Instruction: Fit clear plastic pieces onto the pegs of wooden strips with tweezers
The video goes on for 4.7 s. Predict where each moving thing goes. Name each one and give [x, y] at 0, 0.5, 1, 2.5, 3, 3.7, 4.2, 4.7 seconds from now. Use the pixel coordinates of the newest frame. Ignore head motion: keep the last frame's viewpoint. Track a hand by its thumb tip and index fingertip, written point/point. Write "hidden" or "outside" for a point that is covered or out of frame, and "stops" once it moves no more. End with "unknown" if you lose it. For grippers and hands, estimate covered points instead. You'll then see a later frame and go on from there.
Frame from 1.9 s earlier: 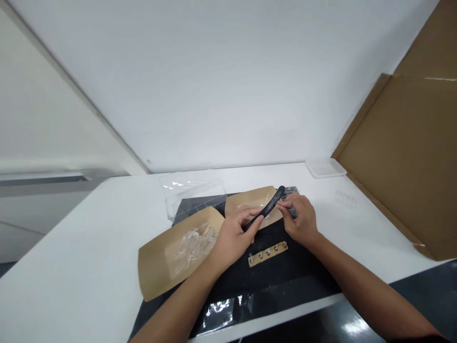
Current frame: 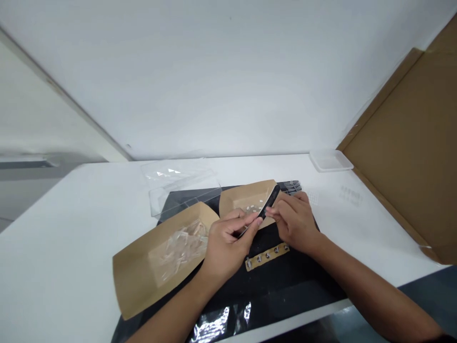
clear plastic nail tip: [267, 211] [266, 209] [265, 208] [275, 205] [267, 212] [264, 214] [266, 218] [269, 215]
left hand: [260, 218]/[266, 217] [259, 216]/[266, 213] [260, 217]/[265, 218] [257, 215]/[254, 207] [259, 216]/[267, 211] [264, 219]/[262, 211] [263, 219]/[258, 213] [261, 216]/[262, 206]
right hand: [274, 200]/[279, 212] [273, 200]/[278, 213] [273, 200]/[276, 212] [276, 202]/[276, 208] [271, 211]/[267, 208] [271, 217]/[265, 216] [269, 223]/[268, 217] [275, 218]/[275, 219]

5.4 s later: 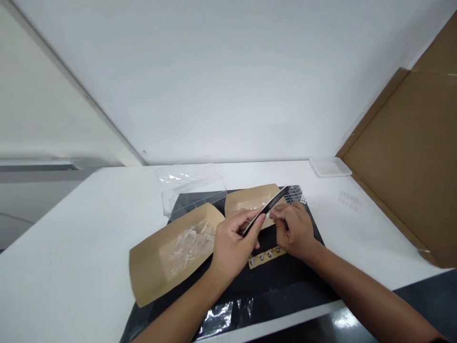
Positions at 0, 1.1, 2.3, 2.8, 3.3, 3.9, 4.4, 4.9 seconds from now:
black curved nail file: [266, 209] [264, 213] [262, 212] [260, 207] [250, 202] [258, 207] stops
clear plastic nail tip: [270, 213] [268, 210] [264, 215] [265, 211] [266, 223] [271, 225] [276, 227] [277, 233]
left hand: [264, 217]/[266, 210] [262, 219]/[266, 214] [261, 218]/[265, 214] [257, 214]/[257, 207] [246, 209]/[248, 202] [267, 223]/[273, 221] [275, 228]/[275, 228] [274, 231]/[269, 233]
right hand: [277, 215]/[271, 220] [276, 208]/[272, 217] [275, 208]/[272, 216] [273, 207]/[272, 211] [269, 222]/[273, 221] [271, 231]/[276, 230] [271, 236]/[279, 235] [272, 245]/[275, 229]

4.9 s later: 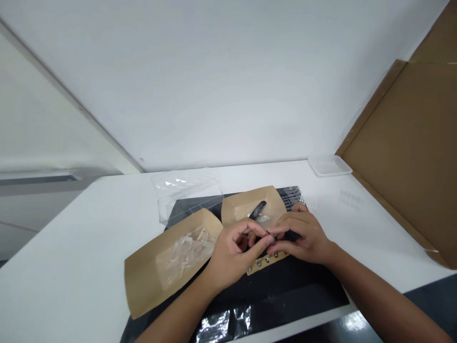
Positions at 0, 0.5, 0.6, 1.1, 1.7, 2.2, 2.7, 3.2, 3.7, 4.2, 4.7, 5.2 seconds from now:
black curved nail file: [255, 213] [252, 218] [252, 218] [253, 219] [252, 218] [252, 219] [253, 217] [252, 219] [250, 222] stops
clear plastic nail tip: [272, 238] [258, 261] [257, 261] [258, 261] [257, 261] [257, 262] [257, 263] hidden hidden hidden [260, 265] [260, 265]
clear plastic nail tip: hidden hidden hidden hidden hidden hidden hidden hidden hidden hidden [179, 241] [190, 240]
left hand: [269, 236]/[265, 239] [249, 224]/[250, 228] [249, 224]/[249, 229] [250, 226]/[247, 223] [246, 227]/[242, 219] [242, 226]/[235, 216] [243, 224]/[239, 218] [246, 231]/[244, 233] [174, 238]/[183, 235] [179, 241]/[182, 243] [180, 242]/[179, 243] [190, 241]/[185, 228]
right hand: [267, 251]/[269, 234] [255, 284]/[259, 257] [256, 287]/[259, 256] [255, 284]/[258, 257] [258, 288]/[257, 259] [254, 277]/[264, 267] [252, 271]/[263, 268] [256, 268]/[263, 267] [258, 272]/[264, 270] [260, 274]/[265, 266] [263, 271]/[267, 263] [264, 275]/[266, 262]

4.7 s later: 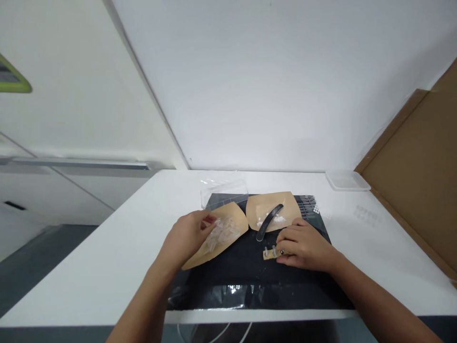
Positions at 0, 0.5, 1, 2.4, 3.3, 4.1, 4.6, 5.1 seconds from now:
clear plastic nail tip: [216, 222] [223, 223] [255, 229] [282, 233] [208, 227] [234, 227] [279, 235] [281, 234]
left hand: [217, 222]/[214, 224] [224, 223]/[220, 214] [253, 231]/[250, 229] [284, 240]/[280, 236] [211, 228]/[206, 230] [237, 230]/[231, 230] [281, 237]/[275, 236] [279, 235]/[276, 235]
right hand: [277, 258]/[281, 253] [278, 262]/[280, 251] [279, 247]/[278, 237] [284, 236]/[283, 232] [292, 228]/[285, 220] [285, 240]/[280, 228] [282, 242]/[279, 233] [285, 237]/[286, 237]

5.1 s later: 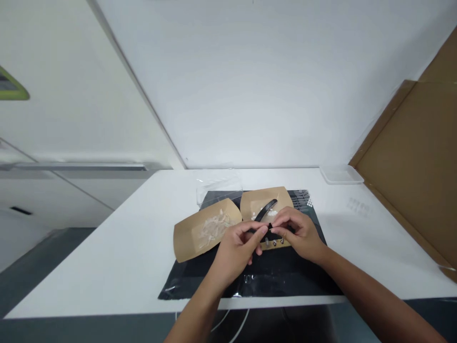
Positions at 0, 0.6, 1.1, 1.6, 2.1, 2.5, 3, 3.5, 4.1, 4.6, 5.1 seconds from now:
black curved nail file: [262, 213] [262, 213] [270, 202] [277, 200] stops
clear plastic nail tip: [270, 226] [280, 214] [281, 209] [281, 204] [280, 199] [277, 204] [283, 200] [278, 205] [285, 201] stops
left hand: [267, 227]/[266, 227] [259, 217]/[253, 220] [263, 206]/[261, 209] [272, 205]/[274, 199] [275, 204]/[276, 219] stops
right hand: [273, 229]/[274, 228] [281, 216]/[281, 214] [285, 209]/[280, 210] [284, 204]/[285, 207] [284, 203]/[280, 202] [280, 204]/[280, 212] [284, 201]/[286, 207] [281, 203]/[283, 210] [286, 201]/[288, 206] [285, 200]/[286, 207] [283, 201]/[284, 209]

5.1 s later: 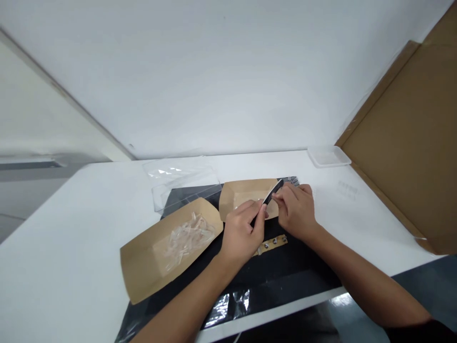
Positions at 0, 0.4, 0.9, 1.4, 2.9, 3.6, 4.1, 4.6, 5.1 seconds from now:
clear plastic nail tip: [273, 196] [271, 201] [273, 194] [268, 203] [274, 205] [273, 206] [272, 207] [276, 204] [271, 208]
left hand: [265, 207]/[269, 219] [265, 208]/[269, 218] [263, 208]/[269, 217] [263, 206]/[270, 208] [264, 207]/[271, 195] [272, 208]/[273, 207] [271, 206]/[266, 192] [272, 208]/[275, 201] [268, 210]/[275, 199]
right hand: [275, 198]/[277, 208] [275, 197]/[277, 207] [275, 197]/[277, 208] [273, 201]/[275, 208] [275, 204]/[277, 205] [281, 206]/[276, 211] [276, 208]/[275, 208] [283, 203]/[279, 210] [279, 205]/[277, 214]

